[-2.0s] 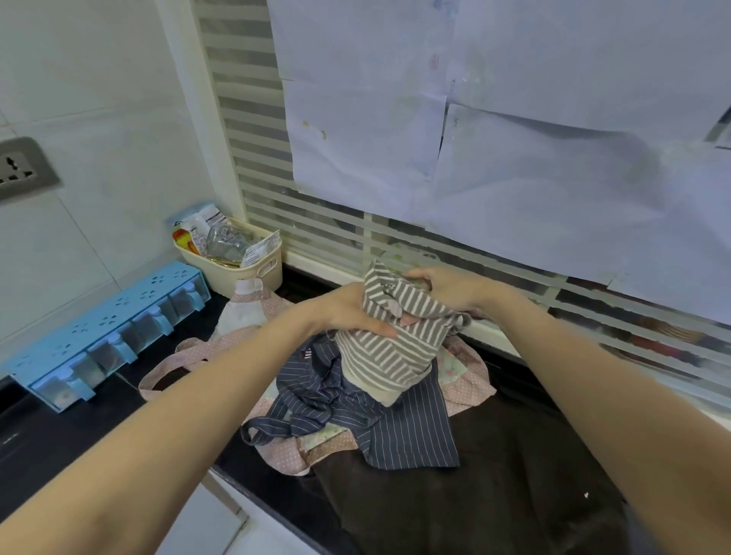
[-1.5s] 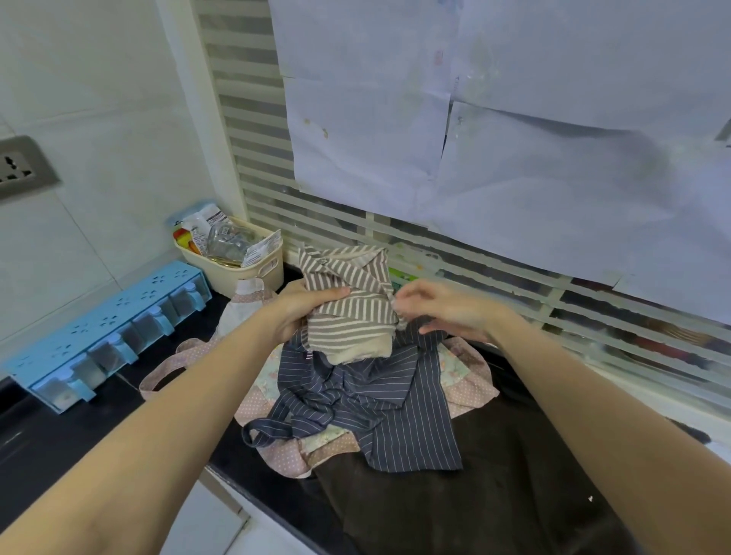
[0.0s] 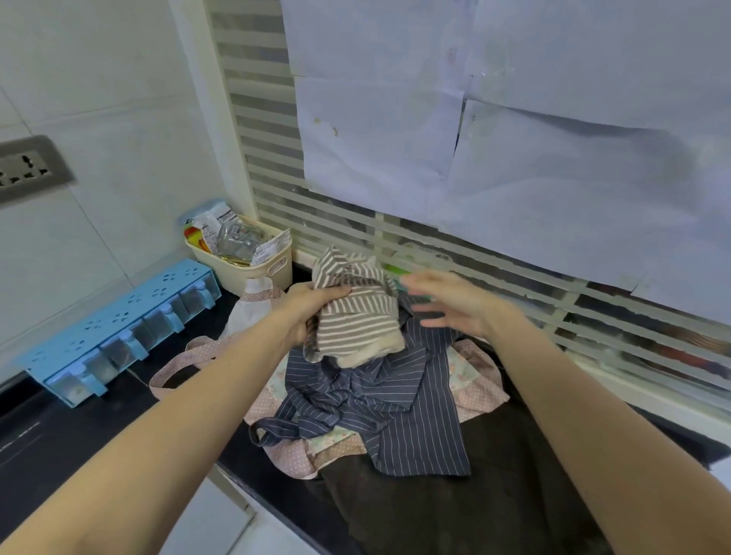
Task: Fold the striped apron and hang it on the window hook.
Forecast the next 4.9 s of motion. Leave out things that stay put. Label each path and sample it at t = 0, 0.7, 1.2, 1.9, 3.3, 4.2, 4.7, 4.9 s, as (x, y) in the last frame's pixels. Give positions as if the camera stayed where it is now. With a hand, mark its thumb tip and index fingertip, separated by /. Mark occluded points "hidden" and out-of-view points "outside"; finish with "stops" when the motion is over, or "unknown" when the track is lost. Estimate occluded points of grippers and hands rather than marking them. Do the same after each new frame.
beige and white striped apron: (355, 307) (398, 273) (397, 243) (396, 296) (436, 259) (393, 336) (395, 308) (387, 297)
left hand: (354, 294)/(346, 293) (357, 287)/(355, 290) (363, 258)/(375, 253) (328, 291)/(329, 283) (384, 278)/(396, 314) (373, 337)/(378, 289) (363, 306)/(366, 267) (357, 301)/(358, 259)
right hand: (395, 285)/(399, 281) (419, 269)/(401, 283) (433, 259)/(408, 257) (422, 287)/(434, 278) (441, 261)/(480, 258) (405, 280)/(404, 254) (438, 268)/(434, 278) (447, 274)/(451, 285)

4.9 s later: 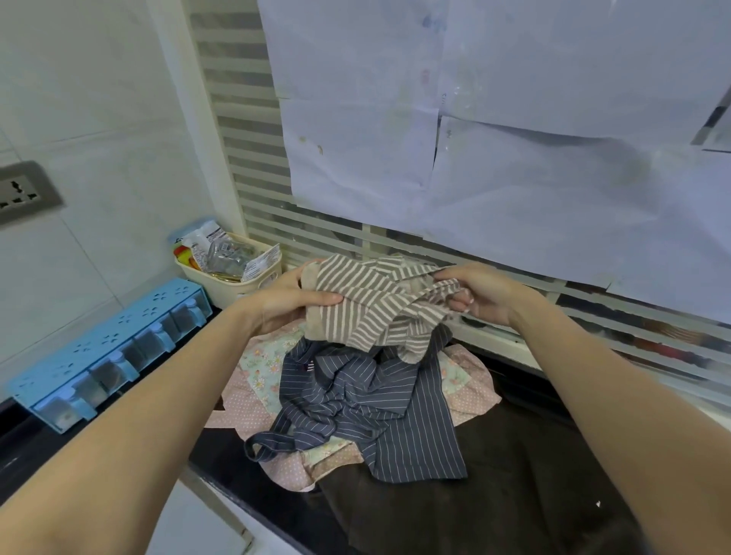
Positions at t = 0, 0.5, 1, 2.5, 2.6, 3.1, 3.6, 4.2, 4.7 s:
beige and white striped apron: (375, 303) (386, 306) (395, 299) (379, 243) (383, 300) (372, 320) (375, 344) (402, 312) (413, 390)
left hand: (346, 307)/(346, 268) (362, 300)/(360, 272) (382, 296)/(374, 259) (343, 229)/(359, 243) (347, 270)/(362, 280) (359, 303)/(360, 296) (359, 317)/(357, 305) (390, 332)/(394, 298) (441, 460)/(444, 427)
right hand: (431, 279)/(435, 288) (438, 247)/(442, 258) (447, 240)/(444, 252) (412, 261)/(397, 259) (429, 230)/(414, 226) (428, 222)/(412, 242) (427, 331)/(422, 314) (436, 217)/(431, 227) (471, 333)/(464, 326)

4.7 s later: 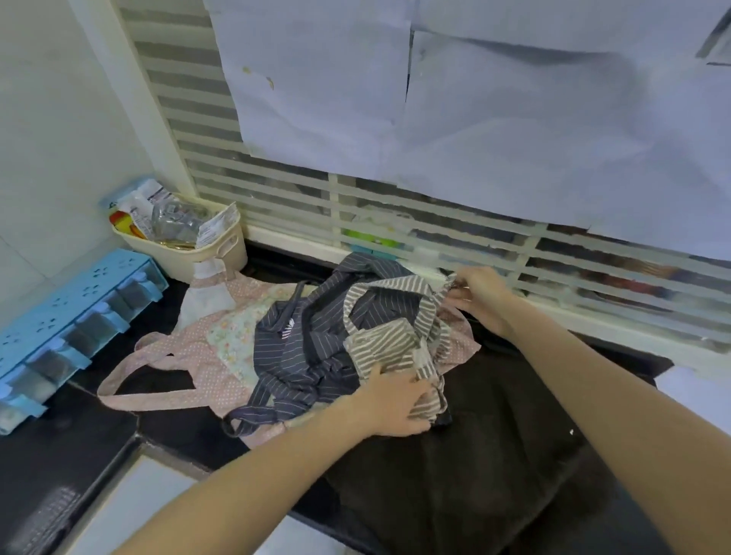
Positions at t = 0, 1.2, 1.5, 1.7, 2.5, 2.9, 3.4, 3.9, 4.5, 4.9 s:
beige and white striped apron: (397, 349) (430, 384) (425, 381) (431, 364) (421, 345) (429, 331) (440, 295) (438, 231) (443, 92) outside
left hand: (429, 415)/(430, 382) (395, 383)/(418, 351) (372, 311)/(378, 302) (415, 359)/(403, 334) (412, 322)/(408, 322) (410, 310)/(420, 301) (414, 289)/(428, 266) (406, 229)/(428, 177) (404, 90)/(417, 39) outside
right hand: (455, 286)/(447, 279) (375, 339)/(387, 348) (384, 365)/(386, 374) (396, 379)/(390, 384) (474, 297)/(494, 296) (487, 247)/(489, 253) (495, 183)/(488, 198) (494, 78)/(500, 103) outside outside

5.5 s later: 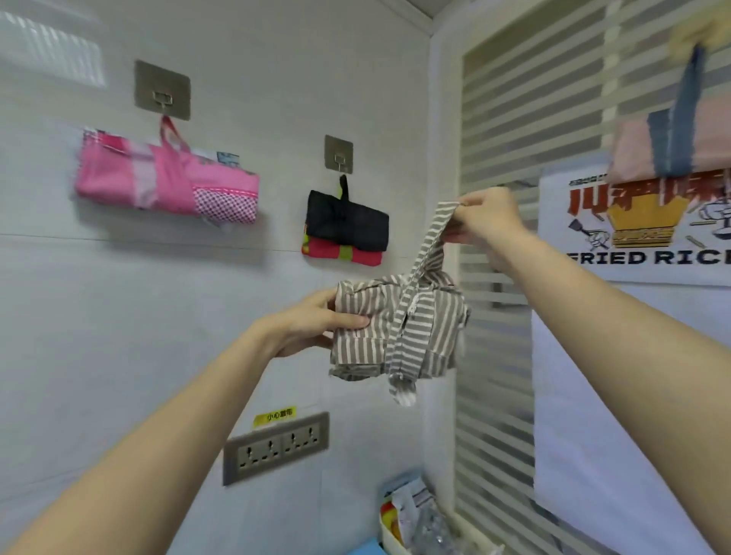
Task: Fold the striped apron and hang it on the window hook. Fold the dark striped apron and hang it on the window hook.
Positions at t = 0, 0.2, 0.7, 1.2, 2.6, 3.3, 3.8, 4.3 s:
beige and white striped apron: (400, 325) (407, 296) outside (665, 131) (656, 168) hidden hidden hidden
left hand: (368, 325)/(377, 306) (374, 292)/(386, 269) (660, 198)/(674, 165) (615, 135)/(615, 114) (582, 186)/(569, 177) outside outside outside
right hand: (450, 221)/(442, 216) (461, 199)/(450, 191) outside (684, 14)/(705, 28) (693, 147)/(700, 131) outside outside outside

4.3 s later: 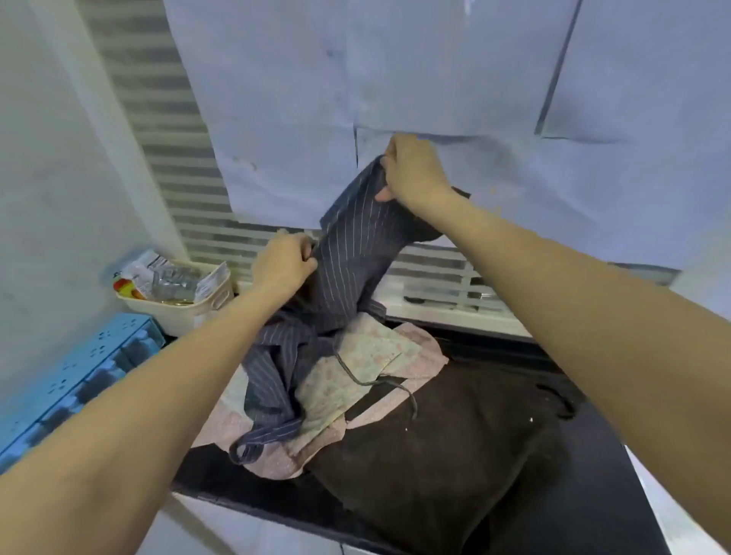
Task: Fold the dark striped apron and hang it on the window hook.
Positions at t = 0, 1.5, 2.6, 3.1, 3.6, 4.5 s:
dark pinstriped apron: (337, 280) (365, 315) (384, 373) (357, 314) (314, 183) (310, 269)
left hand: (311, 257)/(304, 258) (382, 293)/(326, 261) (344, 265)/(344, 252) (258, 68)/(266, 66) outside unknown
right hand: (384, 162)/(383, 166) (341, 144)/(344, 145) (386, 238)/(383, 250) (451, 251)/(448, 259) unknown

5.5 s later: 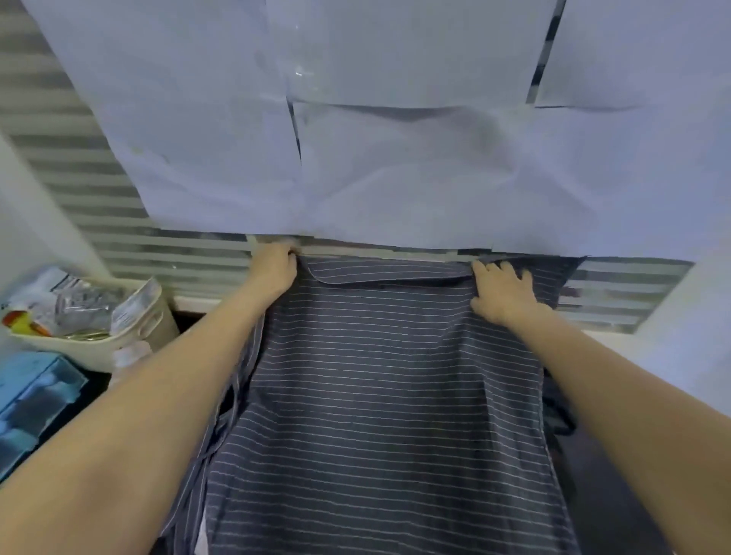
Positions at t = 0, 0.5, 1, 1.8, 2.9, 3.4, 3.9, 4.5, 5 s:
dark pinstriped apron: (386, 410) (389, 506) (403, 513) (417, 460) (406, 460) (379, 446) (344, 441) (339, 431) (316, 436)
left hand: (288, 251)/(295, 247) (260, 378)/(261, 385) (336, 371)/(345, 367) (394, 342)/(391, 348) (339, 347)/(339, 343) (210, 345)/(217, 339) (196, 353)/(213, 330) (190, 402)/(176, 402) (182, 389)/(185, 382)
right hand: (477, 298)/(476, 264) (484, 390)/(487, 401) (483, 406)/(484, 413) (552, 351)/(550, 349) (387, 358)/(377, 333) (357, 333)/(352, 336) (234, 386)/(244, 367) (211, 384)/(212, 375) (206, 356)/(199, 361)

